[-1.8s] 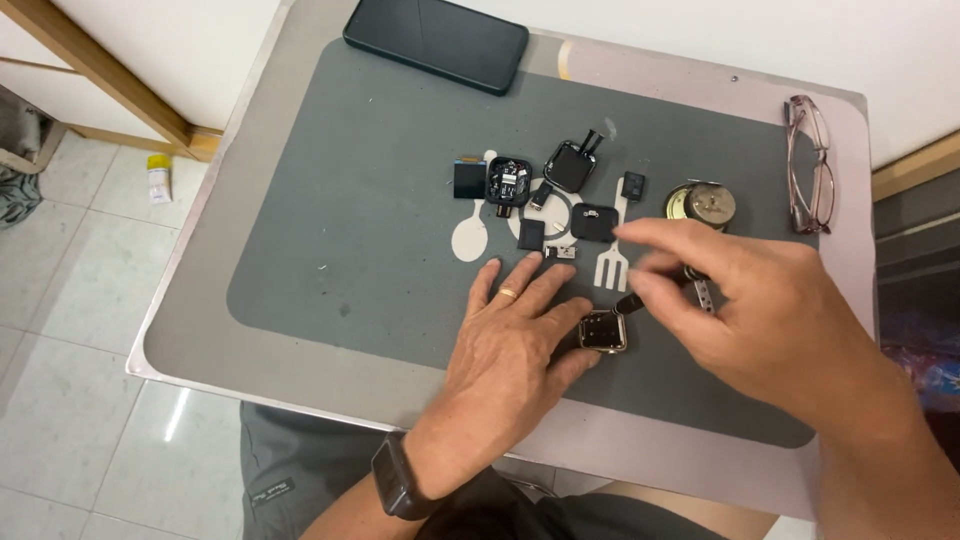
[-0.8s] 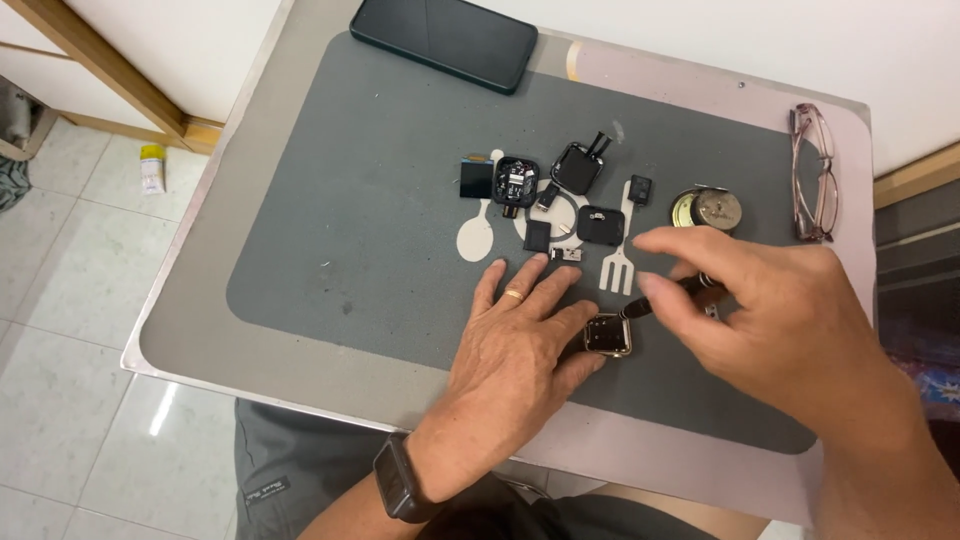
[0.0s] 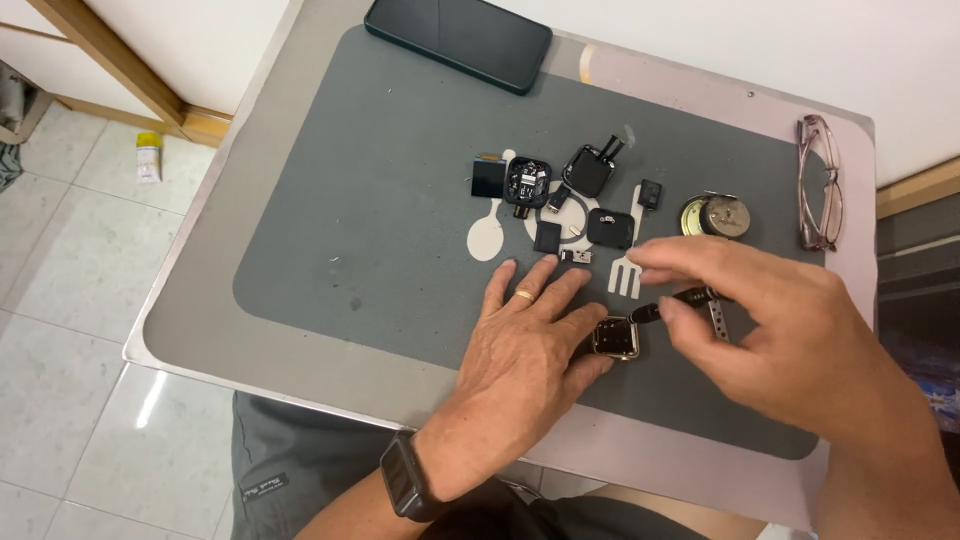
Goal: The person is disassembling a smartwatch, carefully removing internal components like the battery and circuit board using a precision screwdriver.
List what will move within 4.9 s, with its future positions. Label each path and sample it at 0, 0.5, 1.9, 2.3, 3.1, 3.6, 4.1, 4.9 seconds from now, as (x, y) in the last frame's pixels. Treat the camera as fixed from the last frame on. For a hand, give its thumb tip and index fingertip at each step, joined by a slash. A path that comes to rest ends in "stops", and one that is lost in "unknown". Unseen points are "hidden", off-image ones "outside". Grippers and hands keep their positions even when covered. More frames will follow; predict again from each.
black precision screwdriver: (672, 305) (691, 294) (677, 301) (682, 304) (696, 304) (695, 300) (699, 305) (703, 290)
right hand: (675, 298)/(647, 262) (663, 279)/(642, 256) (673, 297)/(646, 260) (679, 304)/(640, 265) (664, 299)/(645, 267) (676, 297)/(646, 259) (669, 306)/(646, 264) (673, 283)/(657, 249)

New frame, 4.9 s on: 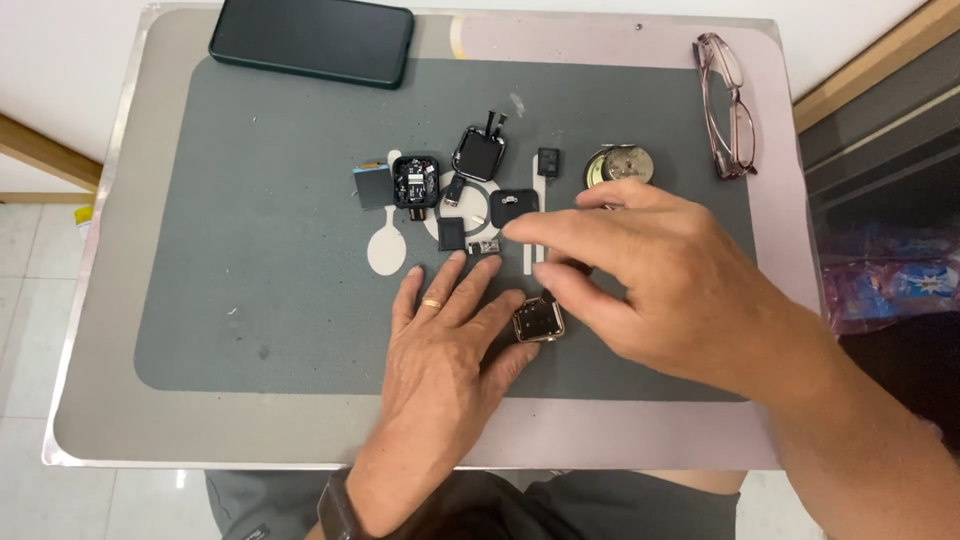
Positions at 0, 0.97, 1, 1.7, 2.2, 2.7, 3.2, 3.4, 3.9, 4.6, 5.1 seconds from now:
black precision screwdriver: (567, 270) hidden hidden (560, 285) (557, 284) hidden hidden hidden hidden hidden (557, 292)
right hand: (541, 268)/(508, 239) (518, 271)/(504, 251) (513, 273)/(506, 249) (528, 276)/(510, 257) (536, 284)/(497, 249) (530, 293)/(491, 272) (529, 275)/(502, 251) (530, 282)/(510, 255) (537, 270)/(506, 248) (524, 273)/(510, 252) (552, 298)/(496, 259)

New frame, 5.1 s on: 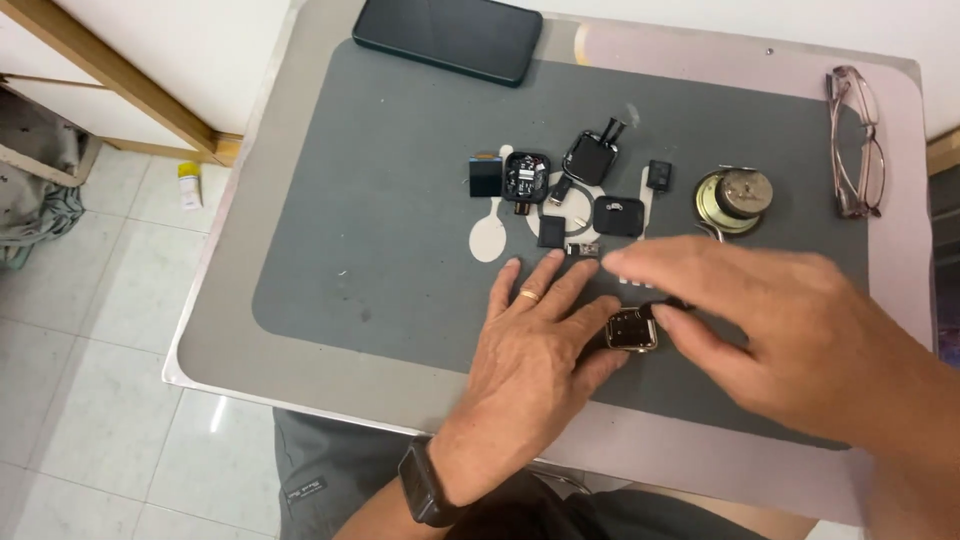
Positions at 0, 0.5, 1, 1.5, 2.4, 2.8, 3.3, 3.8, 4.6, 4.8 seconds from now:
black precision screwdriver: (675, 303) (682, 298) (689, 293) (687, 295) (685, 298) (687, 296) (689, 293) (691, 291) hidden hidden
right hand: (665, 309)/(618, 262) (656, 303)/(626, 270) (665, 287)/(646, 250) (672, 292)/(619, 256) (687, 280)/(639, 256) (681, 278)/(628, 259) (674, 275)/(627, 261) (646, 285)/(643, 242) (664, 288)/(621, 264) (644, 287)/(626, 262)

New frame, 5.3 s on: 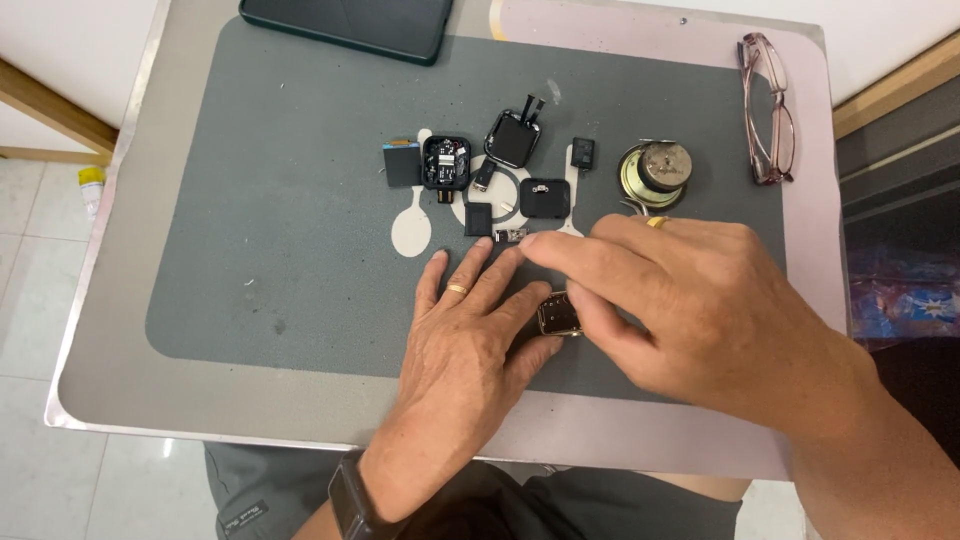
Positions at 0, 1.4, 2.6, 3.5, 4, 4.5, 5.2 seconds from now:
right hand: (598, 255)/(542, 248) (568, 259)/(555, 246) (571, 269)/(537, 250) (577, 268)/(537, 255) (573, 271)/(530, 260) (578, 271)/(541, 255) (580, 280)/(537, 256)

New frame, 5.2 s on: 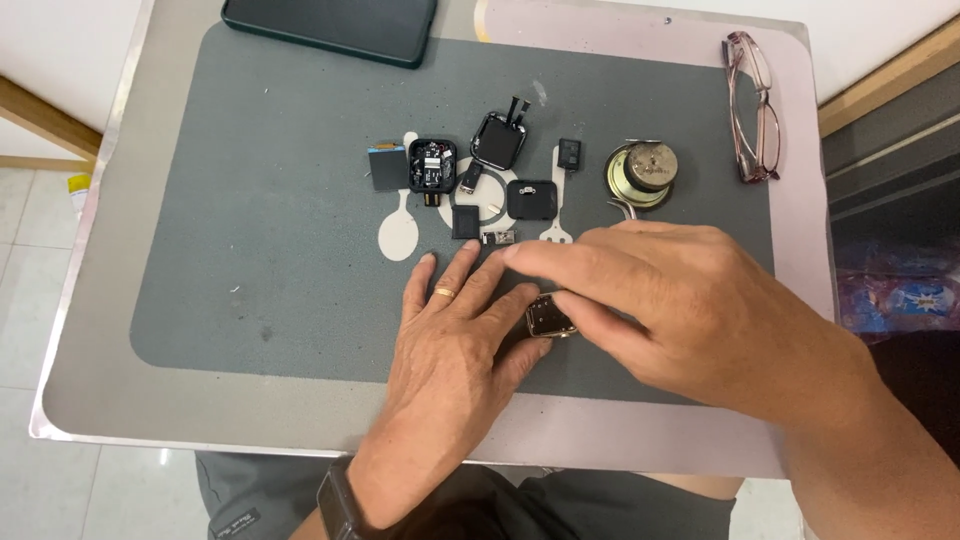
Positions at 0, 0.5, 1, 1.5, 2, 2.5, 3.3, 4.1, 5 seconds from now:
right hand: (561, 283)/(517, 259) (551, 276)/(522, 251) (556, 280)/(523, 254) (555, 275)/(524, 252) (561, 280)/(516, 263) (558, 277)/(529, 248) (559, 272)/(527, 244) (558, 263)/(526, 254) (551, 272)/(530, 250)

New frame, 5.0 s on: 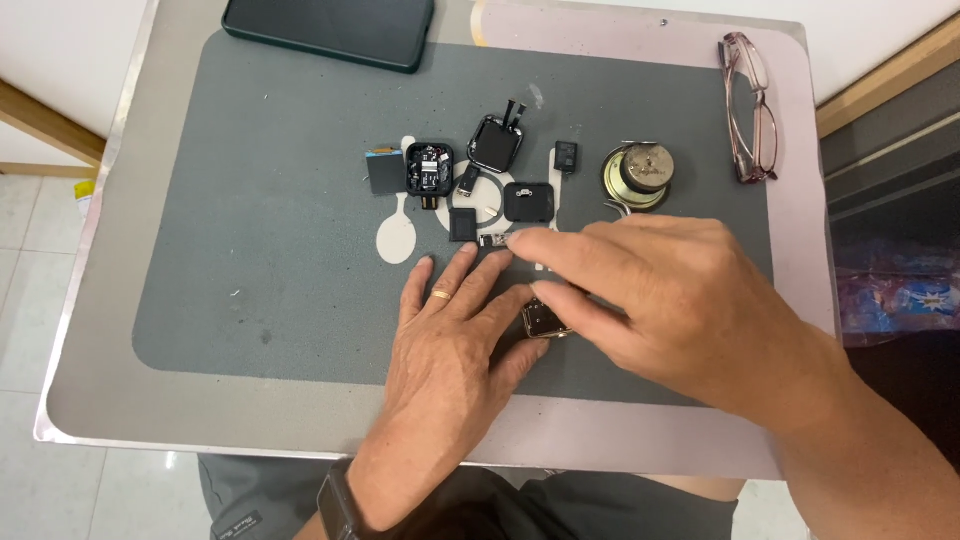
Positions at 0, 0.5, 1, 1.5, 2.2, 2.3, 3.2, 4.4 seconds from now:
left hand: (544, 342)/(531, 291) (541, 340)/(529, 290) (543, 341)/(531, 287) (538, 342)/(526, 291) (528, 348)/(524, 297) (527, 346)/(526, 292) (520, 350)/(527, 279) (534, 342)/(525, 280)
right hand: (545, 272)/(524, 251) (565, 275)/(509, 257) (553, 279)/(512, 261) (556, 279)/(519, 256) (546, 279)/(527, 265) (556, 276)/(518, 267) (562, 290)/(513, 283) (562, 288)/(514, 242)

